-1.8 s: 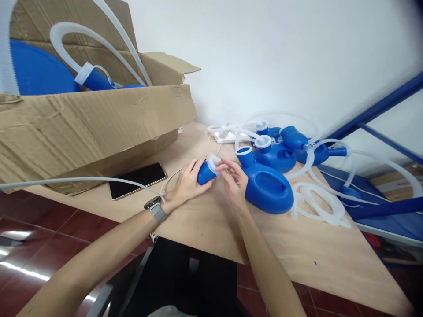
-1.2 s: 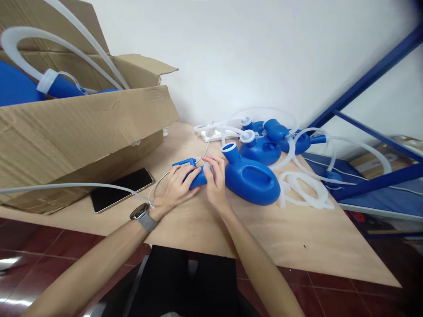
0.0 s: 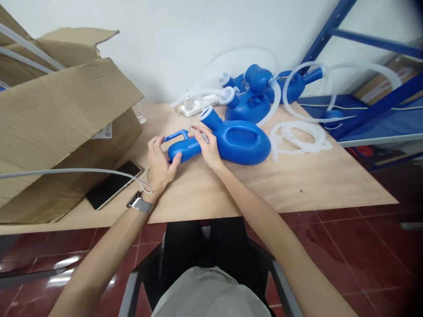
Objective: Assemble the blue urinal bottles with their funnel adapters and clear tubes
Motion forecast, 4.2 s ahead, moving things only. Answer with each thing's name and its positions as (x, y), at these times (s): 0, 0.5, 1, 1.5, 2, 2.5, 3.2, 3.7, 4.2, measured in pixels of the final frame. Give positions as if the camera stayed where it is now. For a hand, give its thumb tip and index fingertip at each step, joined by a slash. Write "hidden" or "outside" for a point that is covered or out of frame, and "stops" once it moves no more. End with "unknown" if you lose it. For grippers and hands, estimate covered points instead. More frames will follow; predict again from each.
blue funnel adapter with white rim: (184, 149) (184, 151) (179, 152) (179, 153) (183, 153) (181, 153) (178, 154) (182, 156) (176, 143)
left hand: (182, 155)/(166, 135) (177, 149)/(165, 135) (184, 154)/(167, 139) (188, 158)/(164, 141) (190, 161)/(165, 142) (190, 161)/(163, 142) (191, 165)/(161, 148) (190, 169)/(164, 148) (184, 152)/(154, 144)
right hand: (194, 128)/(190, 127) (192, 132)/(189, 128) (184, 141)/(187, 128) (183, 143)/(180, 132) (189, 131)/(191, 137) (186, 136)/(187, 134) (181, 140)/(183, 146) (185, 143)/(178, 149) (276, 153)/(279, 139)

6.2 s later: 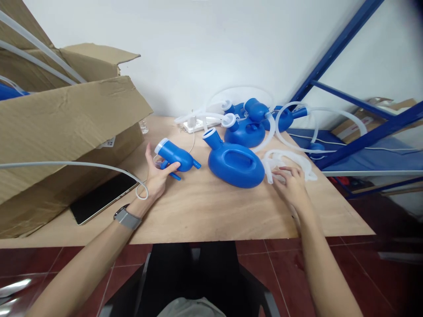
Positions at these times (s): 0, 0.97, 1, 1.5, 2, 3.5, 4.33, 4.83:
blue funnel adapter with white rim: (176, 156) (189, 168) (190, 169) (185, 169) (187, 173) (183, 166) (184, 166) (187, 168)
coiled clear tube with white cap: (288, 165) (271, 169) (269, 169) (263, 168) (266, 169) (259, 160) stops
left hand: (180, 162)/(157, 144) (178, 164)/(175, 163) (178, 165)/(175, 162) (174, 167)/(173, 159) (187, 175)/(176, 163) (180, 164)/(171, 157) (180, 167)/(172, 160) (182, 170)/(176, 163)
right hand: (272, 176)/(273, 174) (231, 178)/(225, 170) (227, 179)/(221, 170) (215, 173)/(211, 165) (214, 171)/(211, 170) (243, 162)/(239, 163) (238, 162)/(227, 161) (233, 162)/(227, 164)

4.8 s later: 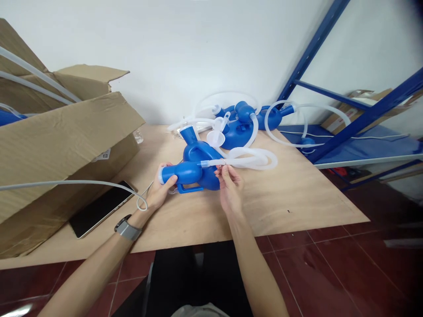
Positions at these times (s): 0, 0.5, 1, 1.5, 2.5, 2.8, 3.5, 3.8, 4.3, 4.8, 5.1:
blue funnel adapter with white rim: (182, 173) (185, 176) (186, 177) (188, 179) (173, 161) (178, 165) (181, 168) (192, 171) stops
blue urinal bottle: (206, 162) (206, 162) (206, 162) (206, 162) (235, 181) (246, 180) (244, 183) stops
coiled clear tube with white cap: (249, 158) (246, 160) (243, 159) (242, 160) (229, 145) (234, 149) (242, 144) (242, 144) (242, 144) (243, 145) (238, 145)
left hand: (177, 175)/(171, 169) (182, 182)/(171, 170) (183, 184)/(171, 171) (183, 185)/(169, 172) (159, 160)/(163, 166) (166, 164)/(163, 165) (167, 167)/(168, 165) (172, 150)/(173, 149) (202, 147)/(201, 135) (222, 145)/(223, 133) (215, 122)/(216, 120)
right hand: (223, 164)/(218, 165) (211, 167)/(211, 169) (208, 169)/(211, 170) (207, 171)/(208, 173) (257, 197)/(257, 168) (266, 180)/(269, 157) (214, 157)/(210, 149) (214, 157)/(208, 157) (209, 173)/(208, 156) stops

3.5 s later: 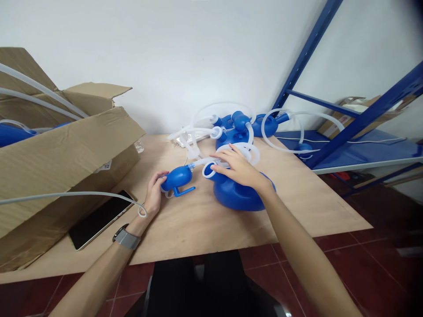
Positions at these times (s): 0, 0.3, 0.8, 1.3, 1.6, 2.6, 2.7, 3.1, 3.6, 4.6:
blue funnel adapter with white rim: (177, 178) (187, 180) stops
coiled clear tube with white cap: (237, 152) (237, 152) (237, 152) (239, 152) (235, 152) (216, 156) (217, 155) (223, 157) (220, 158) (219, 159)
left hand: (166, 176)/(167, 174) (170, 159)/(171, 158) (199, 156)/(199, 144) (218, 154)/(219, 142) (211, 133)/(212, 130) (196, 161)/(200, 147) (197, 163)/(200, 148) (208, 181)/(218, 160) (212, 182)/(218, 161) (222, 180)/(227, 159)
right hand: (210, 166)/(207, 157) (211, 165)/(205, 165) (206, 181)/(205, 164) (206, 180)/(204, 164) (207, 179)/(204, 163) (207, 181)/(210, 169) (209, 182)/(207, 164) (223, 156)/(220, 152) (221, 161)/(222, 157) (234, 166)/(230, 163)

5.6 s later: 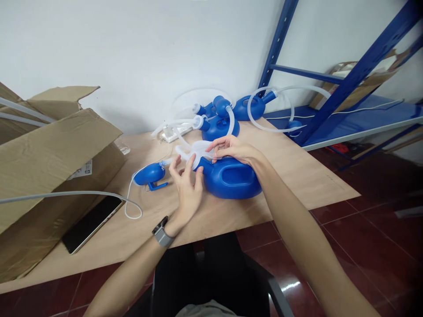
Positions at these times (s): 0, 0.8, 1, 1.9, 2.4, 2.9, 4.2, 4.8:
coiled clear tube with white cap: (200, 149) (200, 148) (202, 147) (203, 144) (205, 143) (204, 143) (208, 142) (211, 143)
left hand: (199, 167)/(195, 154) (205, 167)/(196, 150) (205, 166)/(197, 150) (210, 162)/(200, 146) (214, 163)/(197, 142) (212, 164)/(199, 144) (213, 152)/(203, 160) (215, 156)/(203, 160)
right hand: (212, 158)/(207, 152) (208, 164)/(208, 159) (208, 164)/(209, 158) (210, 162)/(214, 161) (212, 160)/(213, 159) (210, 161)/(213, 160) (214, 162)/(213, 160) (212, 166)/(205, 159)

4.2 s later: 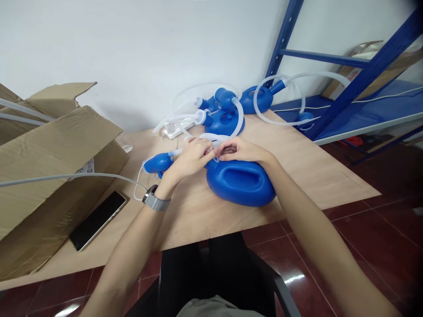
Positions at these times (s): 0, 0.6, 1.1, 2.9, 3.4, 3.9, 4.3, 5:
blue funnel adapter with white rim: (158, 163) (158, 163) (158, 163) (164, 164) (184, 164) (223, 162) (245, 162) (247, 136)
blue urinal bottle: (239, 181) (240, 183) (240, 184) hidden (281, 192) (303, 190) (317, 188) (289, 144)
coiled clear tube with white cap: (211, 139) (215, 140) (216, 140) hidden (259, 121) (283, 120) (299, 120) (273, 95)
left hand: (217, 149)/(206, 158) (219, 153)/(206, 158) (214, 151)/(206, 157) (179, 174)/(168, 155) (180, 175)/(175, 158) (164, 173)/(153, 161) (169, 175)/(159, 164) (170, 175)/(164, 168)

